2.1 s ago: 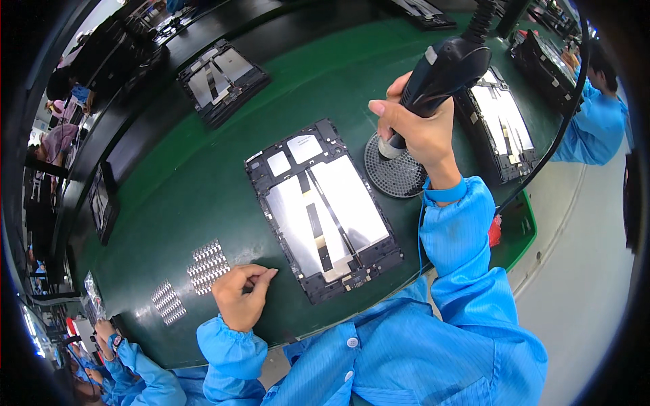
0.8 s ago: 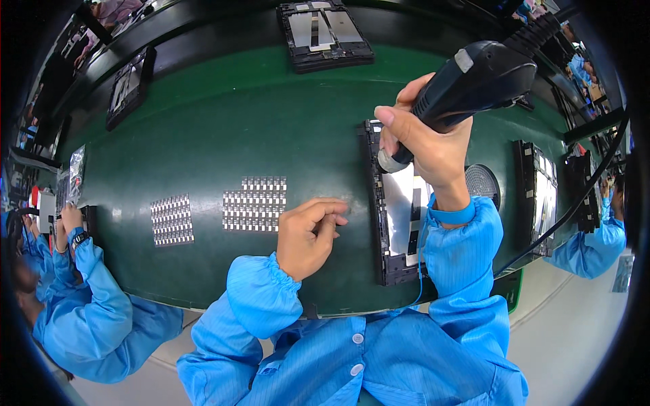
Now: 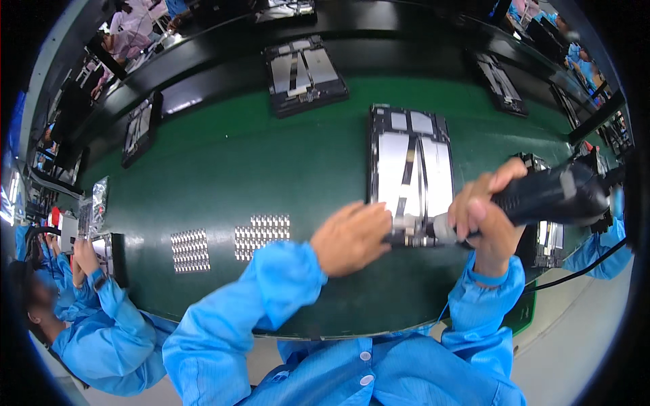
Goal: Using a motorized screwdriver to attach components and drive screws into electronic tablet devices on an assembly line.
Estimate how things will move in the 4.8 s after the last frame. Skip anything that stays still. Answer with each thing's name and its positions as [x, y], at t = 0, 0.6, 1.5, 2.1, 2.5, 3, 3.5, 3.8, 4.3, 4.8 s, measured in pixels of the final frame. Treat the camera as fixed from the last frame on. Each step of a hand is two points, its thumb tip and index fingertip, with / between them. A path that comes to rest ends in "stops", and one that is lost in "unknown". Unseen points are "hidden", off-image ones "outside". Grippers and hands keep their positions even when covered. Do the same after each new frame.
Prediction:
black electric screwdriver: [528, 201] [493, 216] [568, 191] [556, 172] [559, 171] [538, 152] [494, 132] [500, 131] [480, 123] [468, 124]
open tablet with silver panels: [410, 175] [366, 69] stops
open tablet with silver panels: [305, 74] [299, 74] [359, 141] [423, 213] [429, 214] stops
left hand: [383, 249]/[389, 221] [290, 117]/[282, 83] [311, 194]/[334, 160] [405, 296]/[413, 259] [415, 288]/[437, 282] [390, 206]/[387, 198] [391, 195]/[389, 192] [395, 193]/[392, 190] [392, 192]/[384, 188] [392, 191]/[385, 186]
right hand: [468, 203]/[495, 182] [434, 232]/[450, 213] [535, 178]/[542, 173] [526, 164]/[533, 163] [528, 164]/[533, 164] [478, 158]/[494, 142] [433, 145]/[442, 136] [434, 146]/[450, 128] [409, 147]/[424, 127] [395, 153]/[411, 137]

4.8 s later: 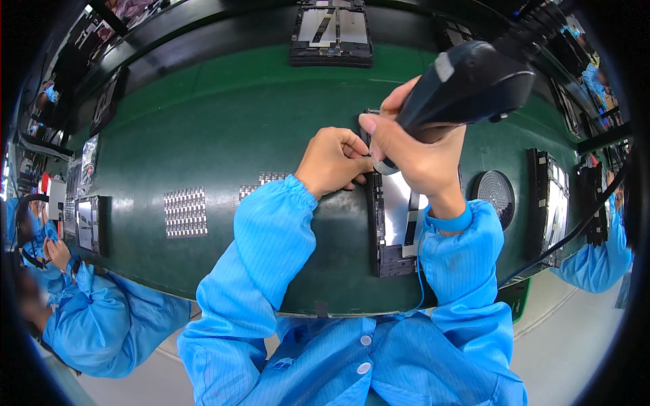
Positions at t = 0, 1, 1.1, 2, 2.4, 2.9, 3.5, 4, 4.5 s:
black electric screwdriver: [457, 96] [566, 176] [565, 176] [564, 167] [500, 87] [453, 72] [570, 132] [570, 162] [560, 153]
open tablet with silver panels: [406, 198] [406, 198] [406, 198] [406, 198] [406, 198] [406, 198] [406, 198] [429, 207] [445, 211]
larger sheet of small components: [262, 186] [290, 200] [289, 200] [264, 176] stops
left hand: [371, 163]/[365, 157] [269, 186]/[263, 178] [268, 186]/[262, 178] [347, 240]/[347, 230] [347, 218]/[345, 210] [316, 189]/[311, 189] [313, 171]/[317, 155] [396, 135]/[393, 101] [385, 128]/[388, 115]
right hand: [367, 119]/[386, 102] [531, 159]/[541, 158] [529, 157]/[539, 157] [525, 146]/[535, 146] [398, 109]/[425, 86] [376, 94]/[392, 87] [511, 119]/[525, 117] [537, 144]/[545, 146] [524, 139]/[531, 141]

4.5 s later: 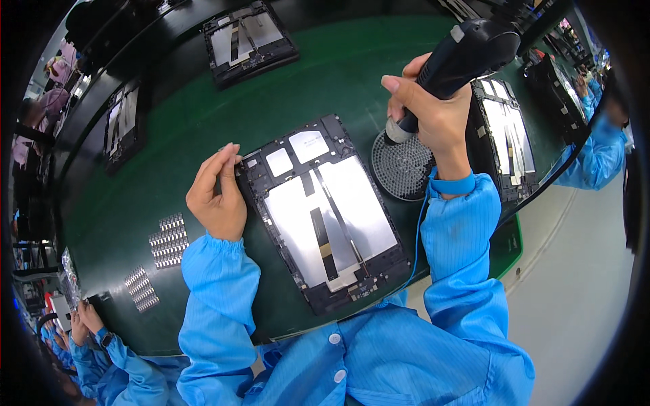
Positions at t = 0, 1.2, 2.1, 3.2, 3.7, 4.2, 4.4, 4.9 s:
black electric screwdriver: [455, 69] [279, 128] [227, 127] [329, 181] [288, 192] [286, 157] [330, 120] [449, 83]
open tablet with silver panels: [323, 213] [302, 229] [302, 229] [311, 79] [245, 46] stops
open tablet with silver panels: [249, 43] [249, 43] [249, 43] [249, 43] [175, 85] [162, 67] [150, 93] [289, 215]
left hand: [230, 158]/[228, 143] [250, 259]/[258, 249] [255, 260]/[261, 248] [293, 139]/[290, 108] [169, 132]/[174, 97] [144, 92]/[138, 85] [114, 127]/[108, 109] [307, 310]/[296, 281]
right hand: [388, 80]/[402, 77] [216, 174]/[229, 137] [190, 182]/[202, 158] [291, 268]/[291, 229] [291, 238]/[271, 182] [290, 209]/[277, 151] [318, 179]/[322, 143] [374, 105]/[394, 101]

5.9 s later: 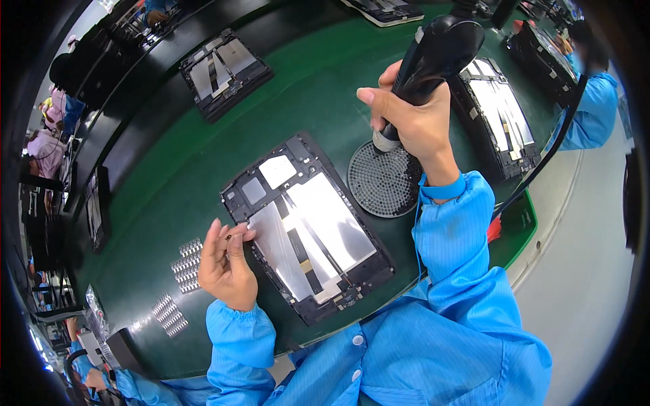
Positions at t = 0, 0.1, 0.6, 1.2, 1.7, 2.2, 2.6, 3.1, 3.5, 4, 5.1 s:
black electric screwdriver: [427, 71] [429, 72] [427, 71] [449, 103] [272, 151] [251, 162] [231, 166] [232, 173] [241, 196] [473, 83] [447, 69]
larger sheet of small components: [189, 266] [189, 266] [189, 266] [189, 266] [189, 266] [189, 266] [189, 266] [189, 266] [189, 266] [206, 263] [195, 262]
left hand: [234, 237]/[229, 223] [231, 235]/[225, 222] [231, 241]/[222, 235] [268, 243]/[265, 238] [270, 230]/[262, 226] [272, 224]/[267, 227] [273, 223]/[270, 227] [273, 222]/[271, 227] [216, 242]/[207, 228] [197, 255]/[188, 246] [261, 257]/[257, 256]
right hand: [362, 91]/[380, 87] [365, 92]/[383, 90] [359, 92]/[378, 91] [402, 107]/[414, 85] [224, 214]/[226, 184] [214, 215]/[216, 180] [206, 223]/[206, 193] [212, 228]/[208, 206] [209, 250]/[210, 225] [366, 125]/[383, 72] [382, 82]/[397, 75]

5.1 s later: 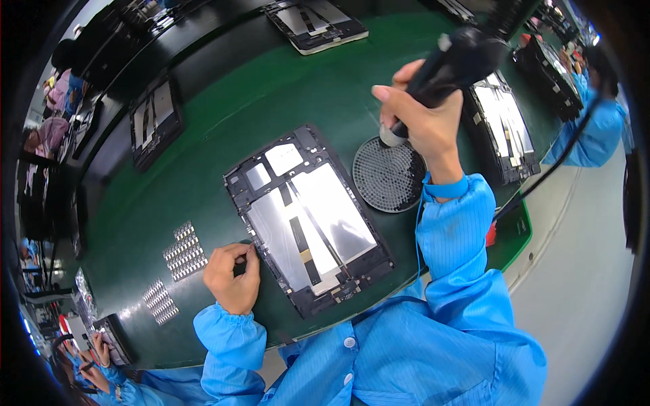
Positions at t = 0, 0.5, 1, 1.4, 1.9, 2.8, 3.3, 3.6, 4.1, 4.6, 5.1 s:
black electric screwdriver: [444, 79] [267, 122] [233, 122] [230, 125] [234, 137] [401, 151] [390, 172] [423, 142] [494, 69] [471, 58] [466, 55]
open tablet with silver panels: [308, 220] [308, 220] [308, 220] [308, 220] [303, 229] [180, 84] [189, 71] stops
open tablet with light rim: [315, 24] [315, 24] [315, 24] [315, 24] [315, 24] [315, 24] [275, 30] [285, 38] [330, 183] [339, 173] [340, 179]
left hand: [250, 251]/[246, 249] [274, 252]/[273, 241] [246, 242]/[245, 234] [241, 245]/[246, 237] [327, 291]/[316, 275] [196, 134]/[184, 126] [260, 80]/[252, 45] [280, 88]/[281, 59] [343, 280]/[340, 253] [354, 269]/[361, 249] [311, 236]/[307, 229]
right hand: [379, 88]/[395, 82] [213, 183]/[225, 148] [202, 189]/[208, 163] [201, 197]/[205, 169] [205, 202]/[206, 175] [333, 192]/[350, 163] [341, 212]/[349, 189] [365, 185]/[372, 151] [442, 70]/[455, 68] [423, 65]/[433, 62] [418, 64]/[429, 63]

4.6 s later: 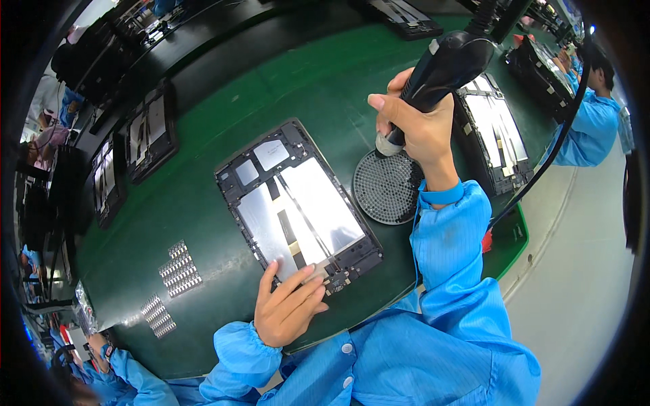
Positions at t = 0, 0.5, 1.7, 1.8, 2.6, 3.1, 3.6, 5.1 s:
black electric screwdriver: [435, 83] [430, 79] [228, 131] [227, 129] [208, 139] [203, 160] [423, 114] [435, 81]
larger sheet of small components: [180, 269] [180, 269] [180, 269] [180, 269] [180, 269] [180, 269] [188, 259] [201, 270]
left hand: [315, 301]/[318, 286] [269, 274]/[264, 269] [252, 208]/[248, 212] [253, 208]/[248, 212] [250, 210]/[251, 214] [250, 210]/[250, 217] [189, 260]/[172, 241] [193, 261]/[185, 259]
right hand: [376, 97]/[389, 91] [370, 97]/[385, 93] [193, 194]/[197, 168] [194, 193]/[198, 168] [181, 201]/[183, 172] [179, 220]/[180, 202] [343, 150]/[362, 97] [367, 95]/[384, 93]

